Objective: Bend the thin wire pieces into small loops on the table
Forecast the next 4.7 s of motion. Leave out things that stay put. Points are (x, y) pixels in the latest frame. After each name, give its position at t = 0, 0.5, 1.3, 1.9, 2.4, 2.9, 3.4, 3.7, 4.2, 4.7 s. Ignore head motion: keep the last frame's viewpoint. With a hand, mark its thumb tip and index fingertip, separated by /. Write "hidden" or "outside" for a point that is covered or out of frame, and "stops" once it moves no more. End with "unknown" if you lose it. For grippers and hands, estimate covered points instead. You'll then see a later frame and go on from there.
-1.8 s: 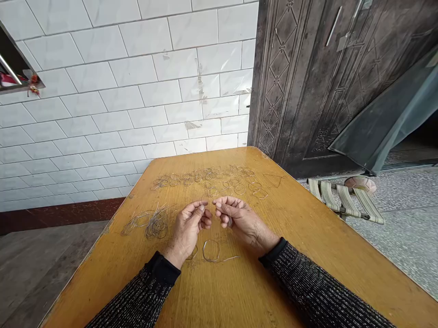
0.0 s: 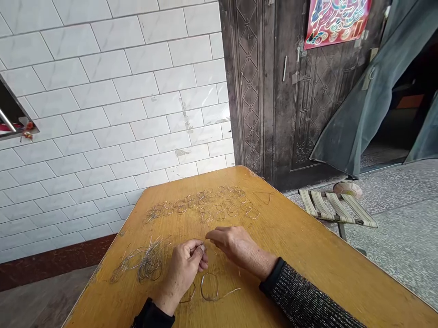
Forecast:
thin silver wire piece: (207, 241) (209, 243) (208, 239) (211, 248) (210, 258) (211, 266) (212, 249) (205, 228) (195, 232) (202, 235)
left hand: (206, 244)/(208, 255) (205, 245)/(204, 257) (204, 245)/(206, 254) (207, 254)/(213, 262) (205, 256)/(210, 268) (208, 260)/(210, 271) (208, 248)/(210, 253) (202, 242)/(203, 240) (207, 242)/(202, 240) (202, 239)/(199, 239)
right hand: (215, 238)/(209, 240) (222, 240)/(219, 249) (215, 233)/(212, 232) (215, 236)/(210, 241) (223, 241)/(212, 242) (226, 247)/(222, 251) (229, 240)/(223, 241) (226, 222)/(220, 219) (213, 239)/(208, 232) (207, 235)/(203, 236)

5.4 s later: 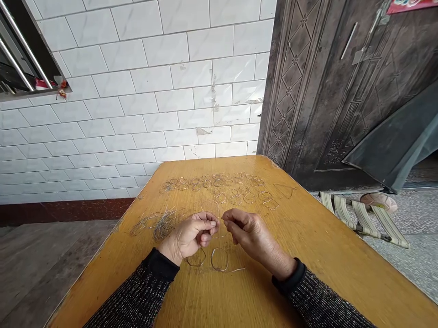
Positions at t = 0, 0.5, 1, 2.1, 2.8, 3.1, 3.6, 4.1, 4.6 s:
thin silver wire piece: (220, 220) (220, 222) (215, 223) (226, 236) (222, 227) (221, 224) (221, 225) (223, 223) (223, 229)
left hand: (218, 225)/(216, 224) (220, 219)/(219, 228) (213, 213)/(212, 221) (226, 232)/(222, 240) (222, 231)/(219, 229) (217, 218)/(216, 218) (215, 214)/(214, 216) stops
right hand: (227, 222)/(226, 229) (227, 221)/(223, 229) (216, 229)/(220, 231) (226, 216)/(224, 214) (222, 223)/(228, 231) (221, 224)/(231, 232) (222, 223)/(231, 231) (222, 221)/(230, 230) (225, 219)/(231, 230)

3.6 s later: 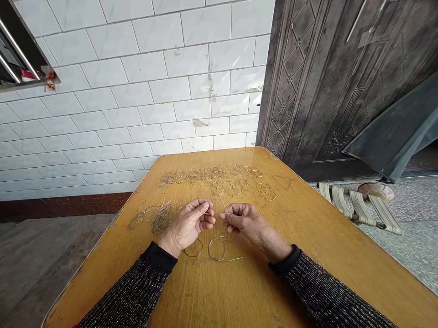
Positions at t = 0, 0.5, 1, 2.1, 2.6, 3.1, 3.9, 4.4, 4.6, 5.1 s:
thin silver wire piece: (217, 217) (219, 215) (220, 220) (220, 216) (221, 218) (220, 219) (217, 220) (219, 224) stops
left hand: (211, 206)/(210, 208) (212, 205)/(211, 208) (211, 206)/(211, 206) (219, 215)/(214, 215) (221, 218)/(219, 218) (223, 222)/(220, 225) (218, 215)/(216, 218) (219, 217)/(217, 219) (219, 218)/(216, 215) (219, 213)/(218, 216)
right hand: (218, 215)/(227, 222) (218, 213)/(227, 222) (221, 211)/(227, 222) (224, 200)/(222, 214) (221, 212)/(225, 211) (219, 220)/(223, 217) (217, 215)/(221, 219) (219, 217)/(223, 220) (219, 212)/(223, 218) (223, 203)/(230, 216)

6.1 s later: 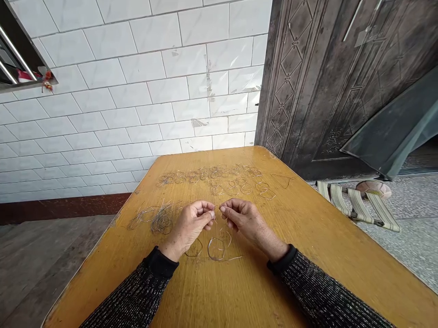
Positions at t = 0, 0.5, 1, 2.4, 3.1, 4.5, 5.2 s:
thin silver wire piece: (220, 232) (221, 234) (220, 230) (216, 215) (223, 220) (222, 217) (219, 215)
left hand: (216, 213)/(215, 210) (218, 217)/(216, 214) (218, 217)/(216, 215) (215, 211)/(210, 213) (210, 206)/(208, 210) (217, 217)/(222, 221) (218, 213)/(215, 210)
right hand: (219, 207)/(224, 215) (223, 206)/(226, 214) (223, 205)/(226, 213) (218, 211)/(220, 219) (219, 215)/(227, 222) (221, 208)/(229, 218) (226, 199)/(221, 207)

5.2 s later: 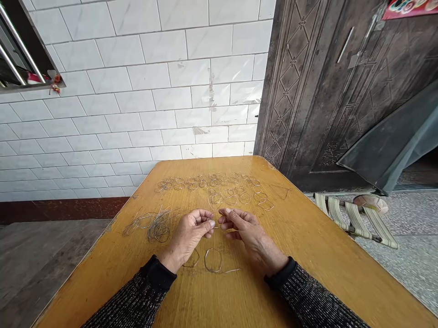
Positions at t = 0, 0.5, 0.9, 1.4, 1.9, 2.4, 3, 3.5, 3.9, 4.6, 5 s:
thin silver wire piece: (218, 225) (219, 225) (251, 200) (273, 193) (270, 201) (267, 204) stops
thin silver wire piece with a long tail: (215, 262) (215, 262) (215, 262) (215, 262) (215, 262) (215, 262) (217, 264) (224, 242) (226, 233) (224, 227) (224, 234)
left hand: (216, 222)/(214, 220) (215, 220)/(213, 219) (206, 213)/(204, 211) (210, 218)/(211, 218) (212, 219)/(213, 220) (211, 220)/(213, 219) (211, 223)/(215, 224) (212, 224)/(218, 220) (219, 227)/(219, 232) (221, 227)/(219, 230) (218, 221)/(219, 231)
right hand: (225, 209)/(220, 216) (221, 213)/(225, 223) (253, 192)/(254, 199) (279, 192)/(283, 196) (272, 194)/(273, 196) (223, 242)/(223, 245) (216, 250)/(214, 252) (226, 227)/(230, 233) (223, 228)/(228, 237) (225, 221)/(227, 226) (224, 223)/(223, 227)

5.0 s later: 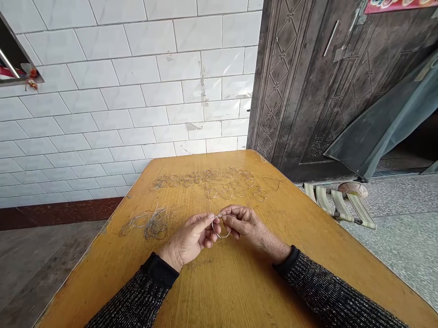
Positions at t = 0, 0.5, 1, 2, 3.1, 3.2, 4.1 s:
thin silver wire piece with a long tail: (221, 227) (218, 227) (220, 223) (223, 218) (222, 214) (222, 214) (238, 216)
left hand: (214, 215)/(216, 224) (213, 213)/(213, 222) (212, 212)/(212, 221) (211, 212)/(211, 215) (212, 214)/(215, 213) (213, 214)/(215, 213) (216, 217)/(217, 216)
right hand: (220, 216)/(219, 221) (218, 219)/(217, 217) (223, 212)/(223, 214) (228, 217)/(226, 215) stops

